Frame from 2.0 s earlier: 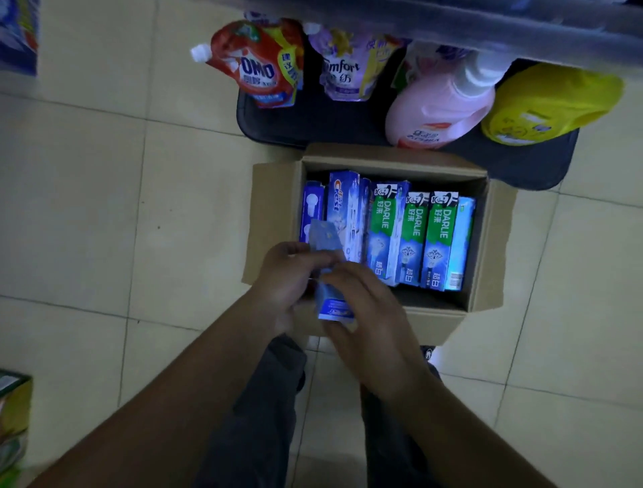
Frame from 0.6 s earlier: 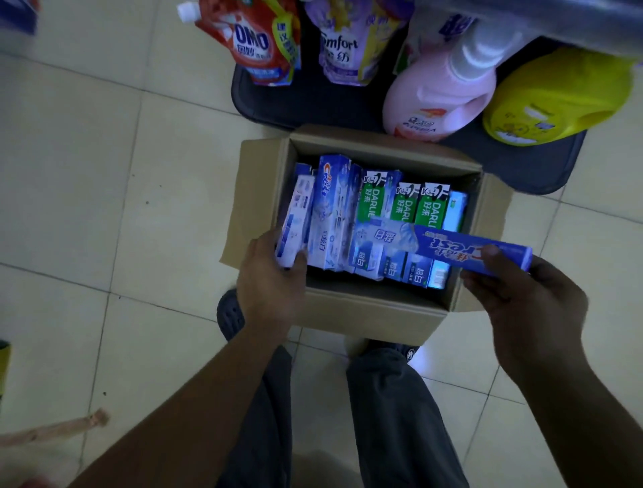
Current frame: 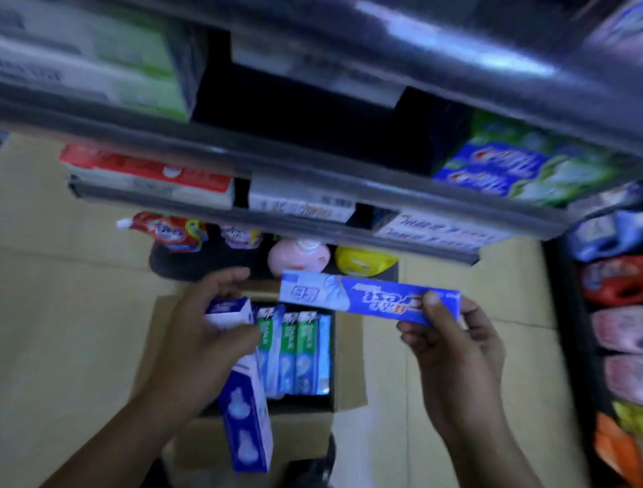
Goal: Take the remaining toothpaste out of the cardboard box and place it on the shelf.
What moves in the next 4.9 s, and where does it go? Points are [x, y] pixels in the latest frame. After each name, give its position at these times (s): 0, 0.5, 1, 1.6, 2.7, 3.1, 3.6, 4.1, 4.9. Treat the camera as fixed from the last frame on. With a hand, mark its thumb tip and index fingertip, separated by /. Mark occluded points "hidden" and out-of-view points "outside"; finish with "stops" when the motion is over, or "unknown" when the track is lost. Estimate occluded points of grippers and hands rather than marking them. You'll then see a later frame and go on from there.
light blue Crest toothpaste box: [370, 298] [449, 250] [465, 194] [450, 174] [418, 329] [404, 310] [459, 265] [463, 174] [456, 171]
dark blue and white Crest toothpaste box: [243, 387] [406, 346] [444, 289] [439, 268] [496, 408] [415, 380] [388, 351] [426, 268] [421, 281]
left hand: [252, 338]/[257, 280] [426, 287]/[434, 215] [475, 246]/[489, 188] [472, 227]/[475, 163] [528, 341]/[499, 318] [496, 321]/[482, 301] [456, 301]/[429, 264] [490, 205]/[499, 165] [459, 170]/[430, 198]
right hand: [428, 303]/[437, 293] [613, 260]/[619, 257] [587, 208]/[601, 193] [560, 215]/[584, 199] [527, 404]/[531, 391] [547, 308]/[548, 279] [618, 259]/[634, 249] [595, 203]/[610, 192] [495, 298]/[482, 261]

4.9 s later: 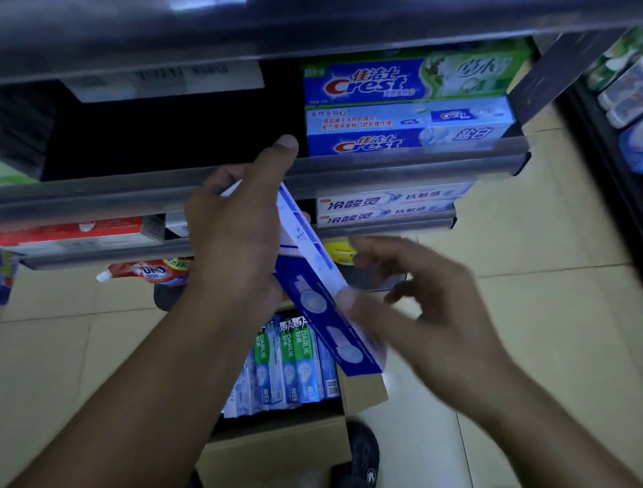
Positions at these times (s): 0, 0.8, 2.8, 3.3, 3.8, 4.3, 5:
dark blue and white Crest toothpaste box: [313, 282] [324, 273] hidden hidden hidden hidden [447, 129]
green and blue Darlie toothpaste box: [264, 364] [264, 364] [264, 364] [264, 364] [258, 377] [331, 371] [283, 359]
green and blue Darlie toothpaste box: [306, 360] [306, 360] [306, 360] [306, 360] [306, 360] [304, 355] [227, 389]
left hand: [291, 141]/[271, 186] [259, 303]/[271, 291] [218, 340]/[204, 324] [279, 364]/[256, 361] [269, 381]/[267, 399] [311, 354]/[303, 302] [225, 385]/[196, 374]
right hand: [344, 299]/[342, 248] [408, 309]/[441, 286] [364, 313]/[380, 279] [312, 407]/[315, 383] [273, 413]/[279, 403] [352, 414]/[353, 400] [327, 395]/[332, 372]

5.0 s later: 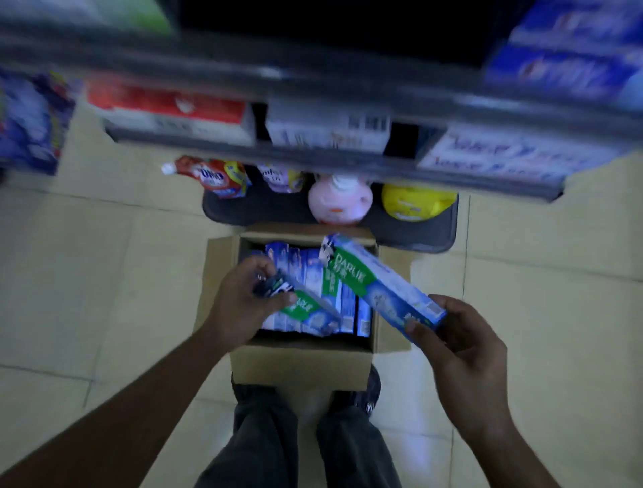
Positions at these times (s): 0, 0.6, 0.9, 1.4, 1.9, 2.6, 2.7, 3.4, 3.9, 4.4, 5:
green and blue Darlie toothpaste box: [382, 287] hidden hidden hidden outside outside stops
green and blue Darlie toothpaste box: [298, 302] hidden hidden hidden hidden hidden hidden hidden outside outside outside

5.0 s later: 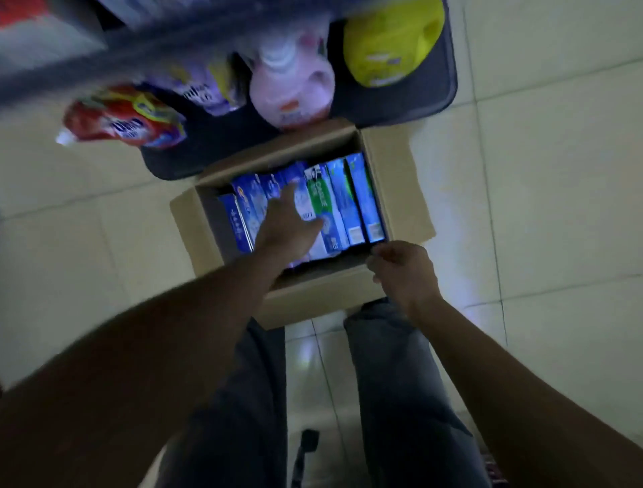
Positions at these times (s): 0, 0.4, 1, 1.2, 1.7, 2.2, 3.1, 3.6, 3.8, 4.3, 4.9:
green and blue Darlie toothpaste box: [323, 208] [332, 214] [310, 239] [332, 235] [390, 246] [404, 244] hidden hidden hidden hidden hidden
green and blue Darlie toothpaste box: [346, 202] [346, 202] [346, 202] [346, 202] [340, 190] [323, 207] hidden hidden hidden hidden hidden
left hand: [322, 216]/[294, 182] [326, 210]/[319, 170] [288, 242]/[284, 222] [292, 231]/[296, 215] [340, 177]/[328, 151] [323, 206]/[309, 184] unknown
right hand: [368, 260]/[369, 262] [355, 270]/[351, 263] [351, 260]/[365, 238] [355, 266]/[365, 244] [410, 270]/[412, 265] [428, 270]/[431, 262] unknown

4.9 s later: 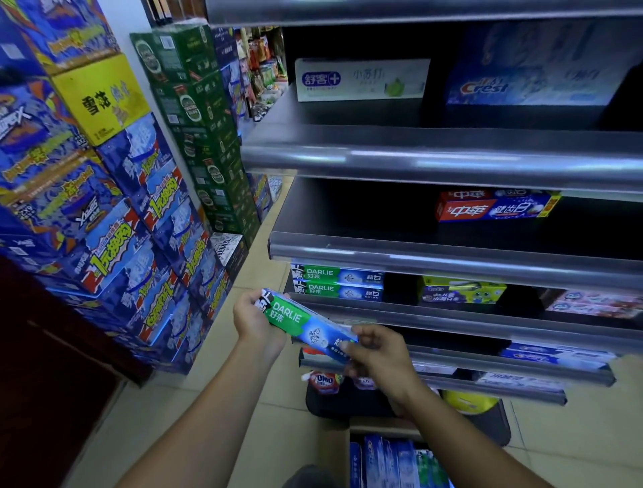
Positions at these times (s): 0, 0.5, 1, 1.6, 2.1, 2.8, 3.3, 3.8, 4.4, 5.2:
green and blue Darlie toothpaste box: [307, 326] [339, 299] [337, 285] stops
green and blue Darlie toothpaste box: [425, 471] [425, 471] [425, 471] [425, 471] [425, 471] outside outside outside outside [458, 376]
green and blue Darlie toothpaste box: [455, 481] [455, 481] [455, 481] [455, 481] [455, 481] [455, 481] [455, 481] [455, 481] outside [380, 418]
left hand: [264, 294]/[273, 296] [295, 306]/[294, 284] [294, 297]/[301, 277] [303, 316]/[301, 299] outside/[410, 477] [422, 484]/[420, 458] outside/[424, 473] [440, 480]/[435, 457] [447, 477]/[434, 462] [385, 380]/[395, 355]
right hand: [341, 346]/[350, 336] [380, 308]/[389, 300] [371, 299]/[384, 290] [398, 321]/[404, 310] outside outside outside outside outside [489, 388]/[483, 387]

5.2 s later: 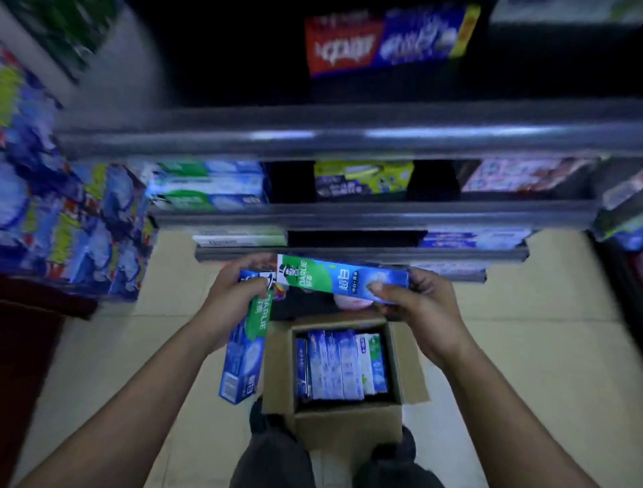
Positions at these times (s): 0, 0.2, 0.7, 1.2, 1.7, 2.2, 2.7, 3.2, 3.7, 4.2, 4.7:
green and blue Darlie toothpaste box: [343, 279] [289, 249] [186, 215] [191, 185] [191, 174] [191, 174] [191, 174] [191, 174] [191, 174] [191, 174] hidden
green and blue Darlie toothpaste box: [247, 337] [178, 332] [85, 318] [105, 275] [123, 258] [192, 235] [194, 205] [204, 188] [209, 196] [207, 195] hidden
left hand: [262, 294]/[279, 265] [195, 278]/[212, 243] [101, 262]/[120, 217] [115, 222]/[133, 181] [89, 213]/[91, 204] [147, 228]/[134, 206] [151, 218]/[133, 198] [162, 197]/[143, 179] [177, 209]/[168, 180] [158, 214]/[137, 188] [300, 375]/[311, 351]
right hand: [373, 288]/[374, 286] [323, 257]/[327, 245] [225, 220]/[248, 202] [230, 204]/[254, 173] [200, 232]/[208, 227] [231, 260]/[253, 239] [238, 215]/[255, 189] [247, 196]/[263, 181] [240, 201]/[261, 177] [271, 210]/[296, 184] [387, 363]/[388, 354]

